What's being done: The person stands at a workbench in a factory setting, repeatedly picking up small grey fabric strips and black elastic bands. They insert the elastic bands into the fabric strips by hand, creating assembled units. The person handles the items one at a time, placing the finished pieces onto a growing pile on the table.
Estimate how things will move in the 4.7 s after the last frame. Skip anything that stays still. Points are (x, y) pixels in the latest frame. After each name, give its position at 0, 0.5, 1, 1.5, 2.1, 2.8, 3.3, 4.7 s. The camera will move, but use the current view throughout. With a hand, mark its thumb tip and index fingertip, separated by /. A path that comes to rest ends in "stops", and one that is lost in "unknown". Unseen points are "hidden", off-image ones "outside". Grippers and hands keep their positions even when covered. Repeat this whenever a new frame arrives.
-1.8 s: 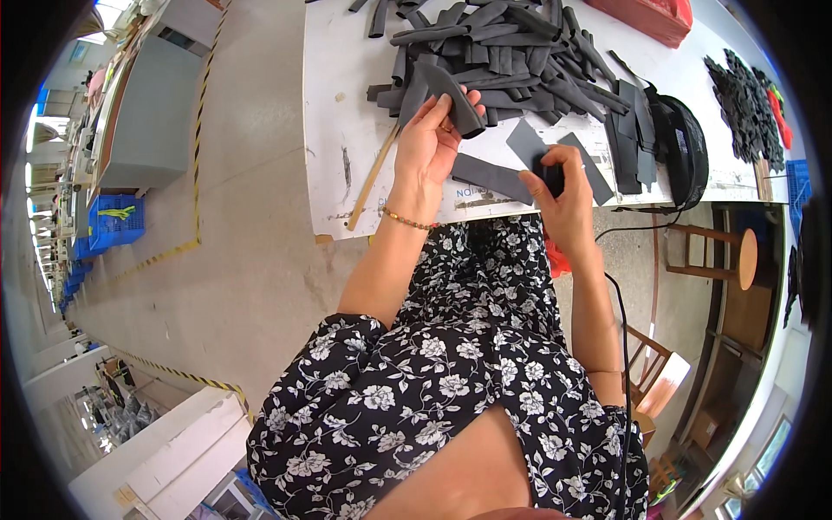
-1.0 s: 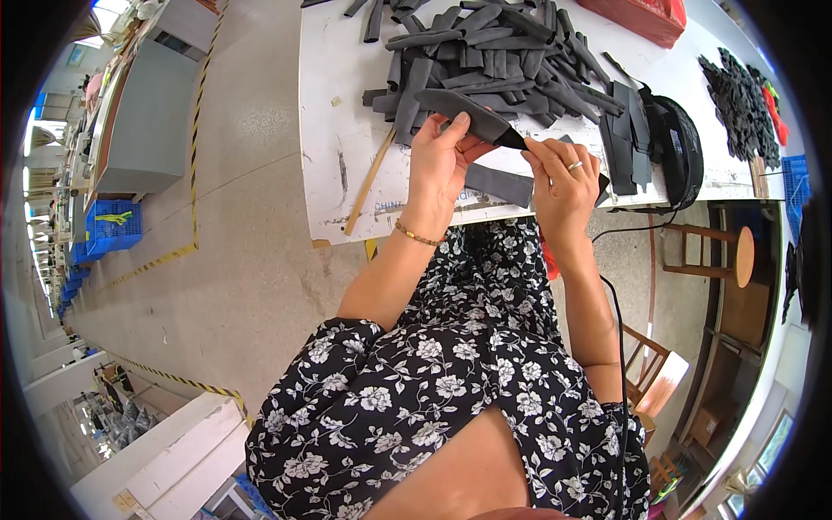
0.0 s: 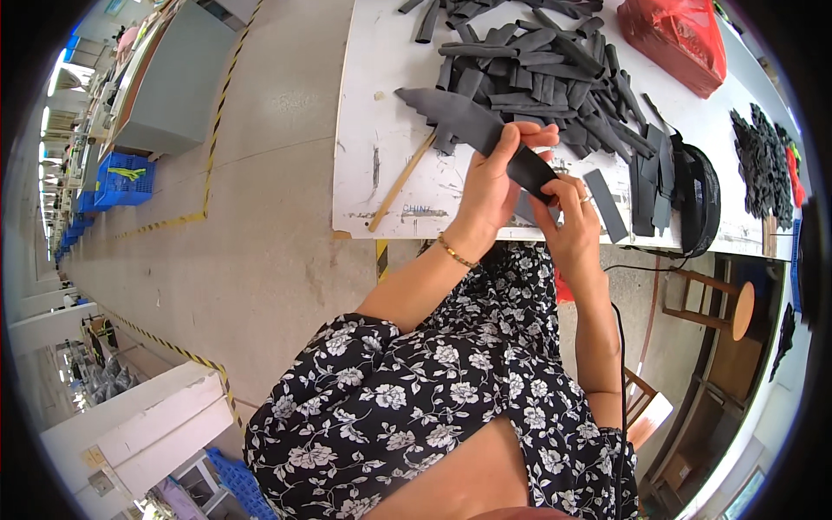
grey fabric sleeve: (458, 118) (420, 143) (341, 158) (297, 170) (423, 128) (484, 145) (499, 147) (559, 174)
left hand: (509, 127)/(533, 129) (499, 125)/(520, 124) (505, 131)/(533, 133) (501, 132)/(530, 135) (457, 112)/(489, 98) (441, 126)/(447, 119) (448, 135)/(457, 119) (440, 105)/(433, 101)
right hand: (535, 199)/(548, 185) (541, 197)/(546, 192) (538, 190)/(544, 185) (534, 185)/(539, 178) (555, 159)/(544, 159) (523, 178)/(531, 162) (535, 169)/(537, 162) (577, 186)/(579, 187)

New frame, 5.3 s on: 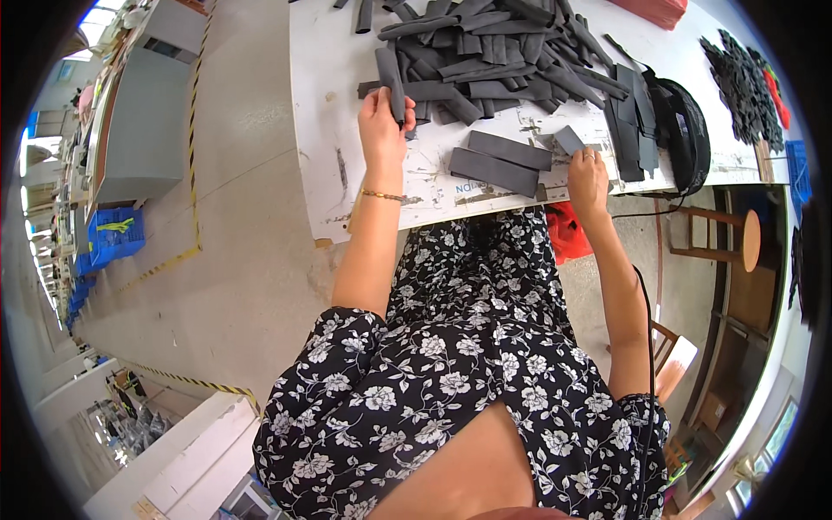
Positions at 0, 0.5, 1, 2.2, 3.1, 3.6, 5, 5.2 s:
grey fabric sleeve: (391, 82) (439, 85) (417, 96) (387, 89) (397, 115) (404, 119) (413, 128) (427, 131)
black elastic band: (575, 147) (476, 108) (497, 137) (415, 134) (374, 147) hidden hidden hidden
left hand: (383, 85)/(397, 93) (444, 98)/(456, 88) (417, 92)/(432, 88) (442, 94)/(460, 81) (415, 95)/(439, 84) (431, 102)/(458, 95) (389, 115)/(422, 74) (356, 126)/(371, 109)
right hand: (579, 161)/(580, 161) (494, 122)/(488, 103) (522, 153)/(521, 114) (485, 159)/(489, 115) (484, 157)/(490, 144) (489, 151)/(492, 142) (483, 133)/(489, 125) (485, 148)/(492, 136)

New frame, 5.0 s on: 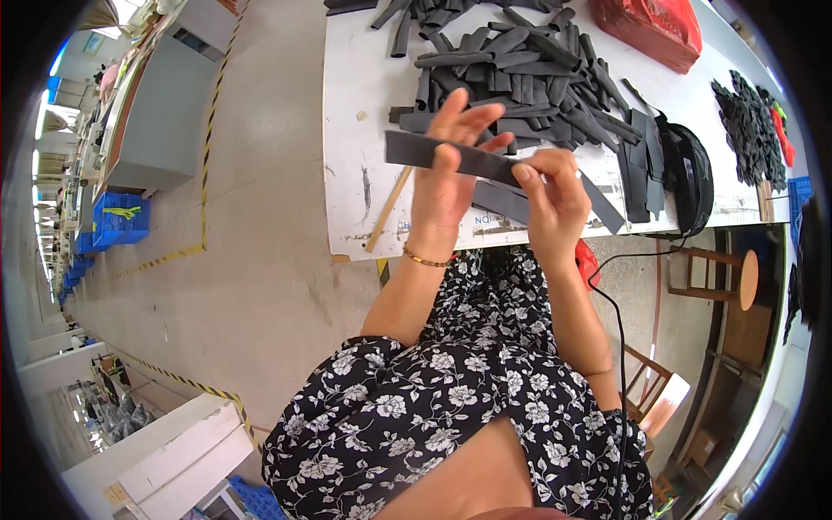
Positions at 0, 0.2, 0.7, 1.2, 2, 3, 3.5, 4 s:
grey fabric sleeve: (455, 157) (463, 162) (540, 174) (523, 187) stops
grey fabric sleeve: (422, 122) (422, 122) (422, 122) (477, 126) (469, 133) (499, 151) (443, 137) (437, 151)
black elastic band: (601, 203) (601, 203) (594, 195) (590, 190) (608, 181) (558, 173) (524, 184) (514, 179)
left hand: (436, 142)/(468, 107) (398, 147)/(413, 133) (442, 117)/(443, 115) (443, 119)/(440, 111) (440, 111)/(457, 117) (478, 122)/(481, 120) (505, 133)/(525, 136) (497, 144)/(521, 142)
right hand: (516, 170)/(522, 163) (517, 184)/(526, 174) (581, 179)/(576, 179) (583, 196)/(596, 186) (611, 190)/(614, 172) (546, 178)/(549, 158) (517, 199)/(537, 167) (510, 198)/(520, 177)

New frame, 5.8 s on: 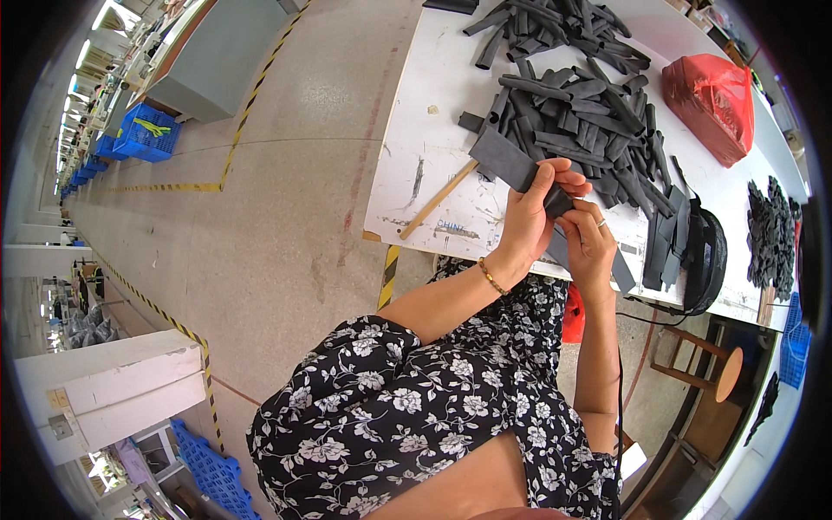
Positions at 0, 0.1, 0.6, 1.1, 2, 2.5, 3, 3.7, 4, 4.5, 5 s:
grey fabric sleeve: (516, 168) (516, 167) (480, 141) (515, 182) (580, 211) (560, 222) (560, 222) hidden hidden hidden hidden
grey fabric sleeve: hidden hidden hidden hidden hidden hidden (496, 129) (513, 140) (515, 144) (516, 160) (523, 164)
black elastic band: (621, 268) (621, 268) (621, 268) (621, 268) (611, 252) (608, 247) (632, 244) (570, 217) (565, 224) (568, 216) (590, 221)
left hand: (545, 165)/(565, 165) (544, 165)/(565, 165) (500, 127)/(536, 116) (471, 153)/(481, 146) (456, 111)/(457, 115) (511, 101)/(489, 88) (497, 134)/(504, 134) (511, 131)/(533, 138) (528, 150)/(526, 147) (533, 155)/(537, 160) (548, 169)/(542, 151)

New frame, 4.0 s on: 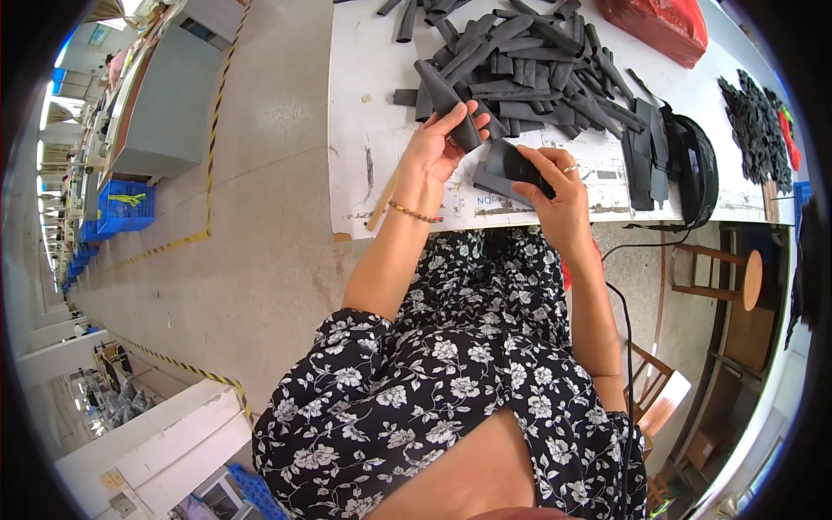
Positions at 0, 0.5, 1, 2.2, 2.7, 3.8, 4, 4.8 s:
grey fabric sleeve: (447, 104) (455, 119) (458, 120) (418, 119) (427, 134) (411, 134) (417, 134) (438, 145)
black elastic band: (520, 168) (522, 159) (545, 156) (498, 152) (505, 160) hidden hidden hidden
left hand: (461, 105)/(461, 103) (469, 109)/(477, 113) (483, 118)/(475, 102) (469, 116)/(492, 114) (457, 113)/(481, 104) (466, 116)/(491, 112) (458, 115)/(486, 107) (406, 135)/(409, 127)
right hand: (519, 185)/(523, 150) (518, 171)/(516, 146) (517, 163)/(521, 132) (522, 179)/(529, 175) (514, 177)/(519, 167) (511, 165)/(514, 160) (506, 160)/(511, 154) (517, 161)/(522, 154)

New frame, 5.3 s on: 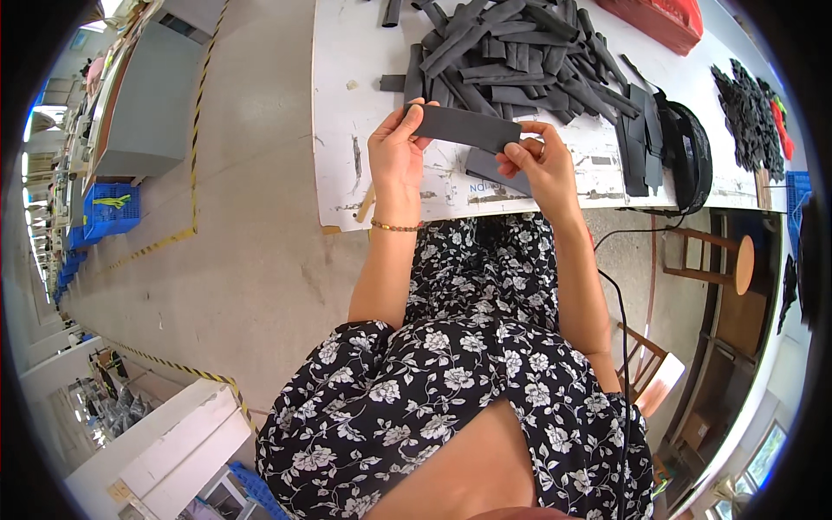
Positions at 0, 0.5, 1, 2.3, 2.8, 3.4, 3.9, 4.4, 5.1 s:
grey fabric sleeve: (467, 127) (543, 146) (516, 146) (516, 146) (516, 146) (516, 146) (516, 146) (516, 146) hidden
grey fabric sleeve: hidden hidden hidden (500, 119) (504, 110) (445, 95) (450, 103) (467, 103) (421, 95)
black elastic band: hidden hidden hidden (586, 147) (548, 155) (537, 148) (526, 123) (551, 129) (501, 144)
bunch of black elastic bands: hidden hidden (646, 131) (626, 198) (617, 192) stops
left hand: (415, 107)/(418, 102) (411, 49)/(412, 46) (437, 60)/(431, 61) (499, 125)/(510, 127) (514, 121)/(516, 111) (447, 90)/(458, 89) (460, 94)/(462, 94) (483, 101)/(479, 93) (479, 98)/(500, 98)
right hand: (511, 146)/(515, 131) (559, 171)/(569, 165) (635, 129)/(658, 131) (591, 155)/(594, 155) (536, 181)/(543, 165) (528, 168)/(545, 135) (530, 141)/(532, 117) (528, 136)/(532, 111) (509, 166)/(521, 139)

